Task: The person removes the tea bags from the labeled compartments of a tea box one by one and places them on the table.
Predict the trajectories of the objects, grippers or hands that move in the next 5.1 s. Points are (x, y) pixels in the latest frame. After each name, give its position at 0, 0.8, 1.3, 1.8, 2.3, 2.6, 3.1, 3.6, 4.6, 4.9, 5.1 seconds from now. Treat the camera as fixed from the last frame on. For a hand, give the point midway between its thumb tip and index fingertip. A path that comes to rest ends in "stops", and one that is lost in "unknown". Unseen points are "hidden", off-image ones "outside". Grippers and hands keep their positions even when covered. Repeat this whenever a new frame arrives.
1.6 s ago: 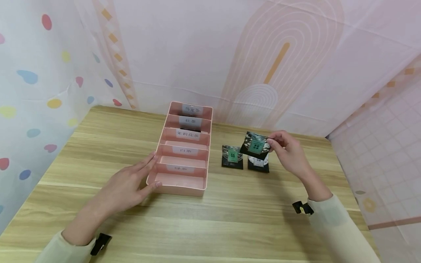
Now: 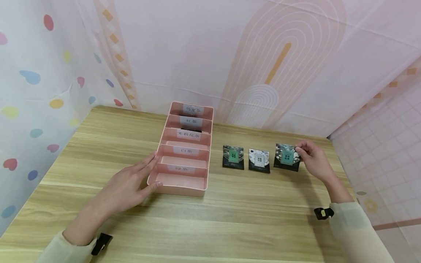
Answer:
teal-label tea bag: (287, 157) (286, 161) (285, 163) stops
right hand: (285, 149) (283, 152) (280, 154) (280, 155) (279, 156) (279, 156) (282, 154) (282, 148) (266, 140) (256, 136) (249, 135)

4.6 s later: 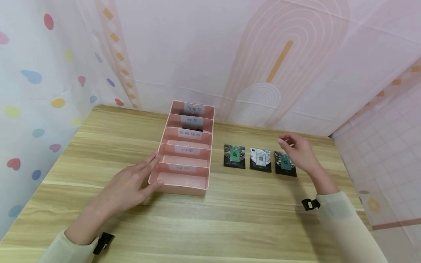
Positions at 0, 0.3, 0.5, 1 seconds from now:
right hand: (268, 139) (257, 136) (251, 134) (233, 134)

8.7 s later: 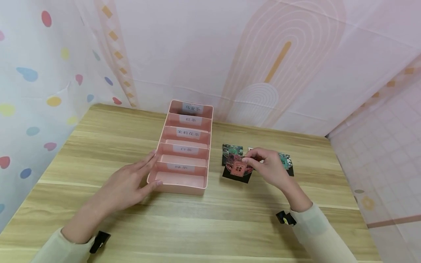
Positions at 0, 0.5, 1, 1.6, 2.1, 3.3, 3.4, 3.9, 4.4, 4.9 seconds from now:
red-label tea bag: (238, 169) (236, 176) (233, 182) (231, 185) stops
right hand: (234, 160) (231, 166) (226, 172) (223, 174) (223, 174) (223, 166) (224, 165) (222, 158) (217, 140) (205, 127)

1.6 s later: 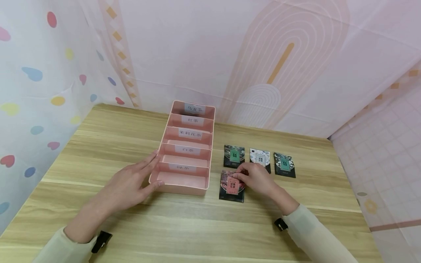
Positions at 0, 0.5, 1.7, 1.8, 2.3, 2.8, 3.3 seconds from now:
right hand: (225, 175) (224, 175) (225, 167) (225, 166) (224, 159) (219, 141) (207, 128)

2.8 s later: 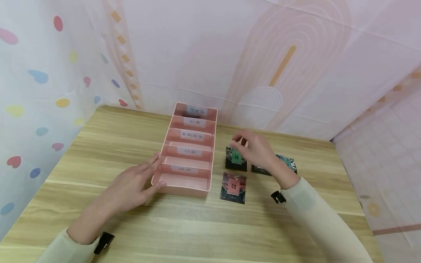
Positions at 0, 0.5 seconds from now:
right hand: (221, 142) (209, 130)

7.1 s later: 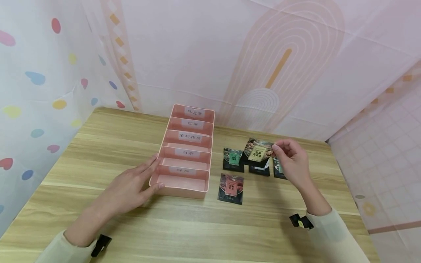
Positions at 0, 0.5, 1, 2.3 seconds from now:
yellow-label tea bag: (257, 153) (260, 167) (262, 178) (259, 190)
right hand: (262, 147) (265, 159) (264, 170) (258, 180)

